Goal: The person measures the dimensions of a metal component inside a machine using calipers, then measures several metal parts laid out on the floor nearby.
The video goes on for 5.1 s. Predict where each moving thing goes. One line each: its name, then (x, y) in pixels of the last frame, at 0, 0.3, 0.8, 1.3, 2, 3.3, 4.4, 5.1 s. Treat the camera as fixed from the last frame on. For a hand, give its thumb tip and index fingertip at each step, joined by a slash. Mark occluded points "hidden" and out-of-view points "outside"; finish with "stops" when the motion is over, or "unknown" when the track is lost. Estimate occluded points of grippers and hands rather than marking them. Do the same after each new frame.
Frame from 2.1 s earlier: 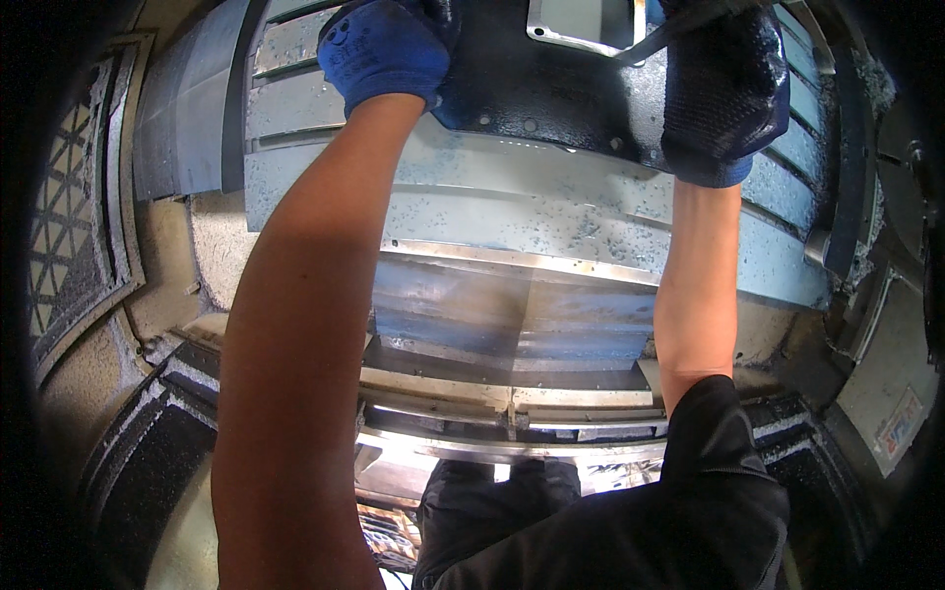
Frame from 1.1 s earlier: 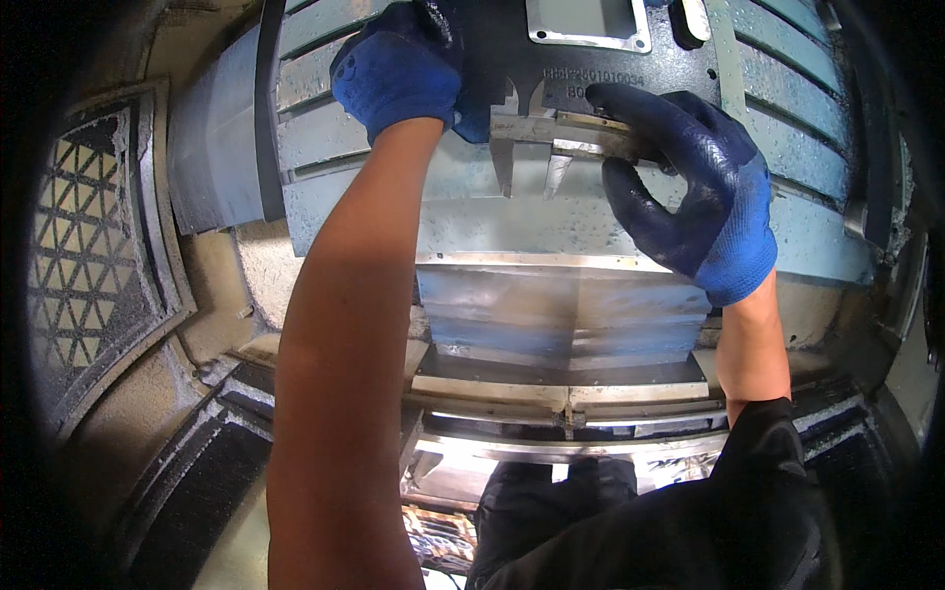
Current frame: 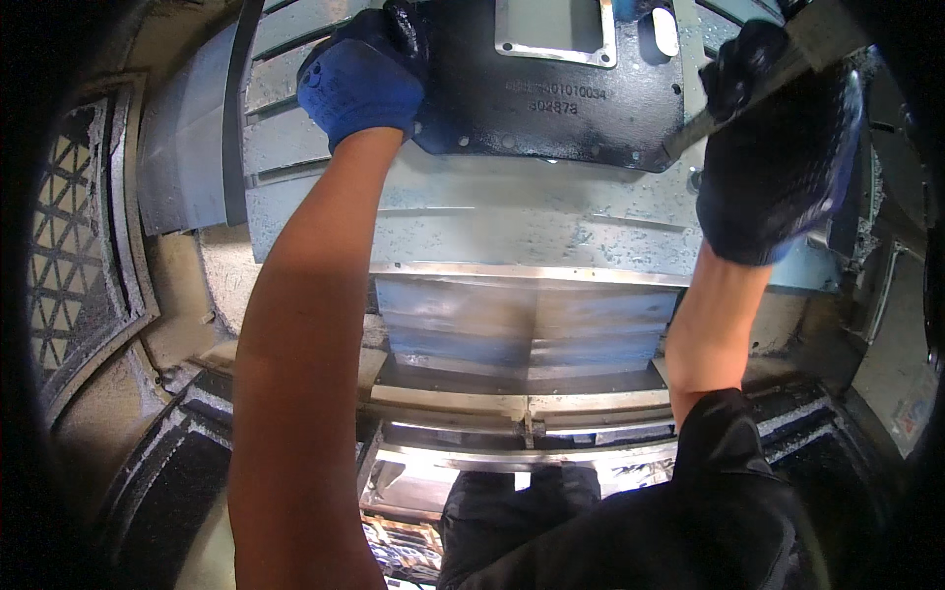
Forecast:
steel vernier caliper: (771, 80) (758, 46) (747, 29) outside outside outside outside outside
right hand: (824, 106)/(775, 41) (764, 33)/(752, 15) (781, 27)/(792, 8) outside (763, 16)/outside (751, 11)/outside outside (740, 15)/outside

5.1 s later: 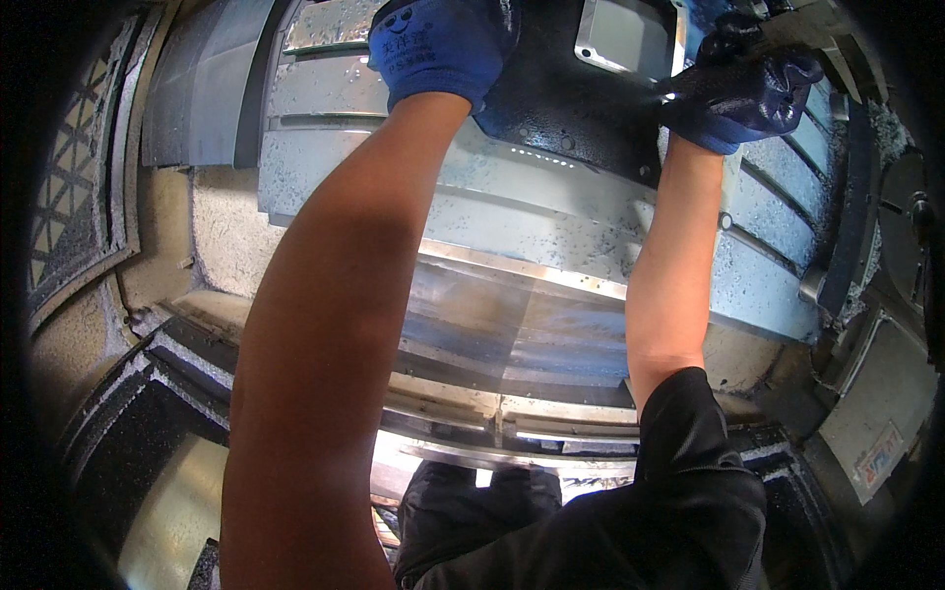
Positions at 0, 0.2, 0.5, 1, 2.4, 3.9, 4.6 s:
steel vernier caliper: (768, 41) (772, 42) (772, 41) hidden (595, 266) (724, 238) (724, 236)
left hand: outside/(475, 7) outside/(477, 7) outside/(476, 7) outside/(464, 7) outside/(444, 0) outside outside
right hand: (797, 84)/(786, 42) (790, 83)/(783, 44) (781, 69)/(767, 36) (835, 133)/(795, 27) (587, 286)/(606, 224) (744, 243)/(715, 259) (742, 241)/(714, 263)

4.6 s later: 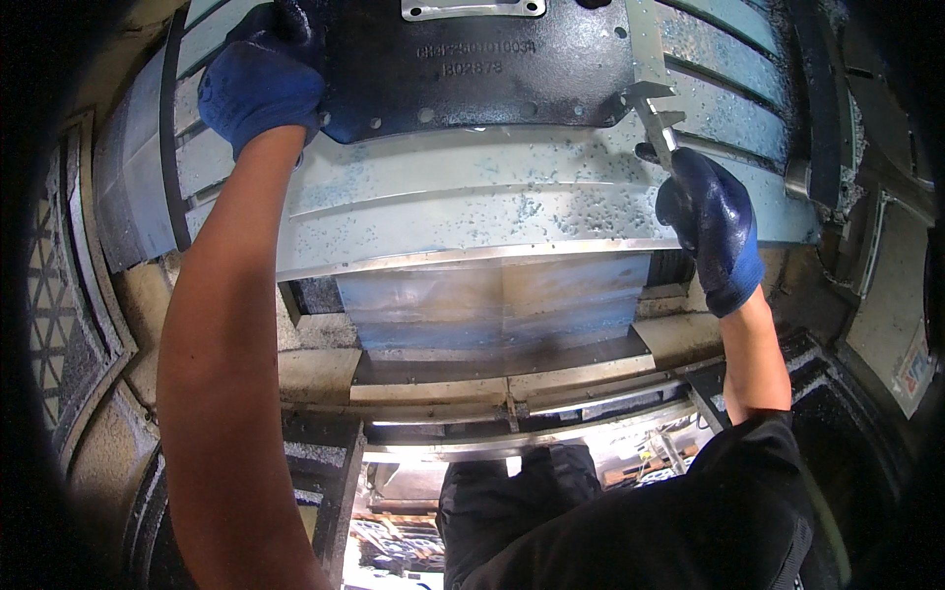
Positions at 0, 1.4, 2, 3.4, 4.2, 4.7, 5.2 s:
steel vernier caliper: (667, 152) (666, 148) (668, 150) (573, 253) (576, 216) (595, 155) (587, 153)
left hand: (295, 4)/(262, 19) (293, 3)/(266, 19) (295, 2)/(271, 20) outside/(262, 17) (299, 2)/(273, 21) outside/(290, 23) outside/(291, 23)
right hand: (689, 152)/(665, 187) (686, 150)/(661, 158) (690, 155)/(664, 169) (586, 276)/(576, 211) (593, 239)/(576, 197) (609, 150)/(585, 168) (604, 149)/(589, 175)

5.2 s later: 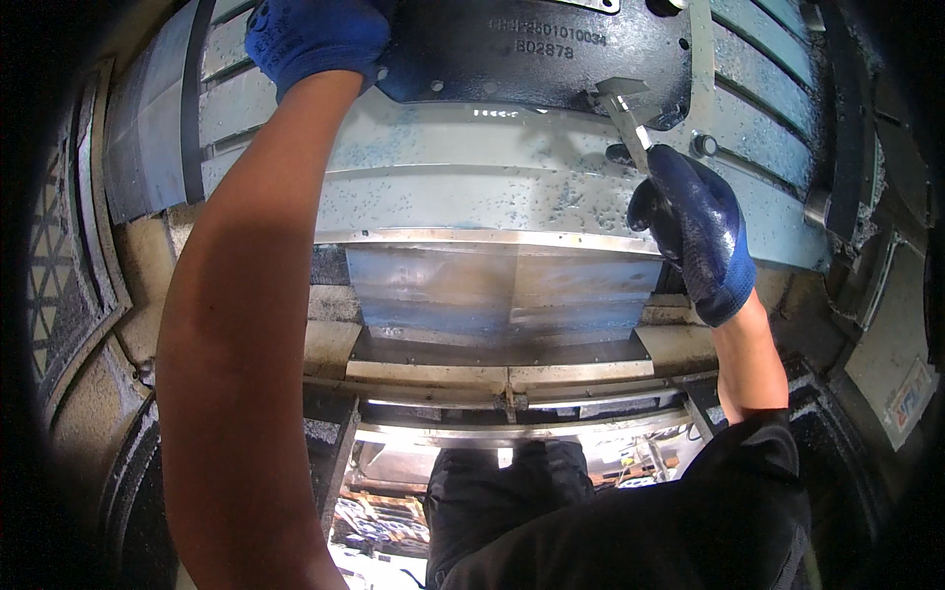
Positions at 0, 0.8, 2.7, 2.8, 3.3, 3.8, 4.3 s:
steel vernier caliper: (639, 152) (639, 150) (575, 247) (574, 247) (568, 244) (562, 135) (662, 77)
right hand: (660, 151)/(636, 174) (660, 152)/(635, 161) (586, 274)/(580, 208) (586, 275)/(579, 209) (583, 272)/(582, 206) (578, 134)/(549, 153) (681, 63)/(646, 84)

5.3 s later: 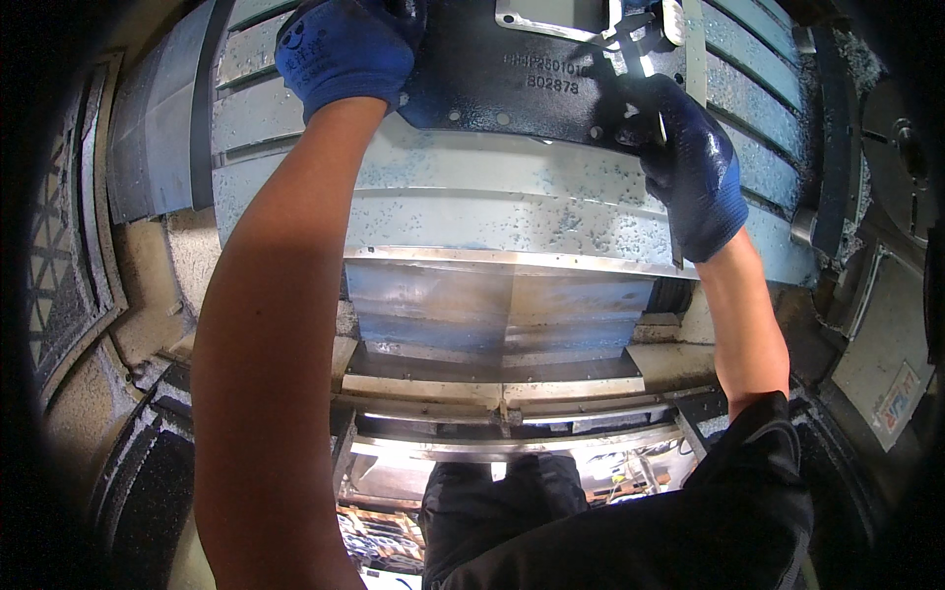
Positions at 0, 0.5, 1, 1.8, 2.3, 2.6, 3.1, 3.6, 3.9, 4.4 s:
steel vernier caliper: (645, 86) (643, 82) (645, 83) (615, 135) (535, 288) (535, 292) (537, 294) (554, 262) (626, 198) (693, 95)
right hand: (664, 83)/(633, 88) (650, 115)/(639, 87) (642, 136)/(640, 88) (634, 170)/(618, 128) (549, 306)/(535, 251) (545, 309)/(530, 255) (543, 311)/(530, 258) (558, 283)/(547, 237) (639, 234)/(613, 189) (710, 100)/(682, 139)

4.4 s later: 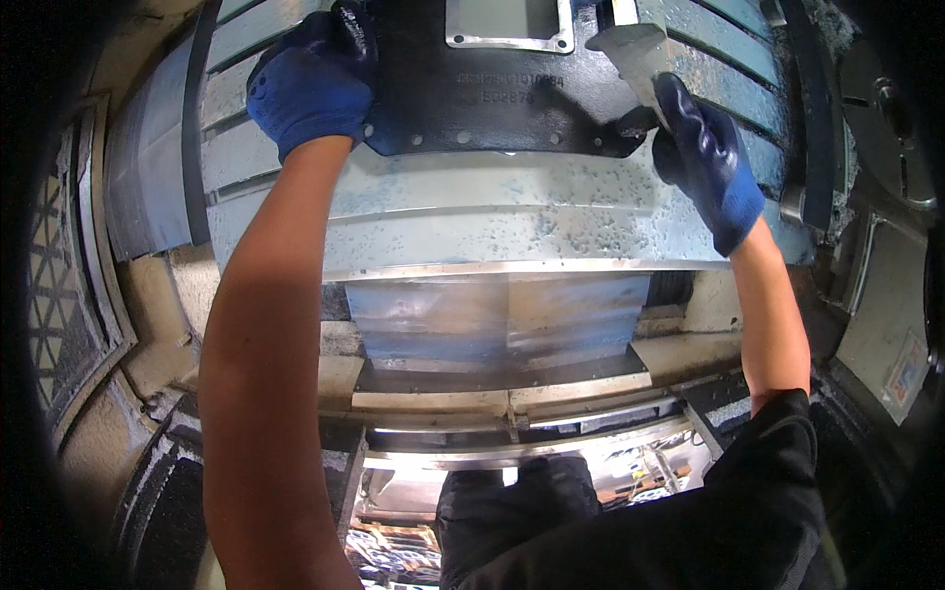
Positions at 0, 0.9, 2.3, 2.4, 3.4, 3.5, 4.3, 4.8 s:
steel vernier caliper: (650, 86) (513, 51) (513, 53) (515, 52) (522, 236) (520, 253) (515, 268) (518, 374)
left hand: (346, 18)/(323, 30) (349, 4)/(339, 39) (348, 3)/(340, 36) (348, 4)/(340, 36) (348, 0)/(336, 32) (349, 0)/(336, 33) outside/(330, 33) (352, 4)/(334, 27)
right hand: (664, 89)/(646, 132) (526, 43)/(547, 70) (526, 44)/(534, 58) (526, 45)/(535, 57) (537, 252)/(508, 197) (537, 268)/(509, 214) (532, 284)/(506, 231) (539, 395)/(522, 355)

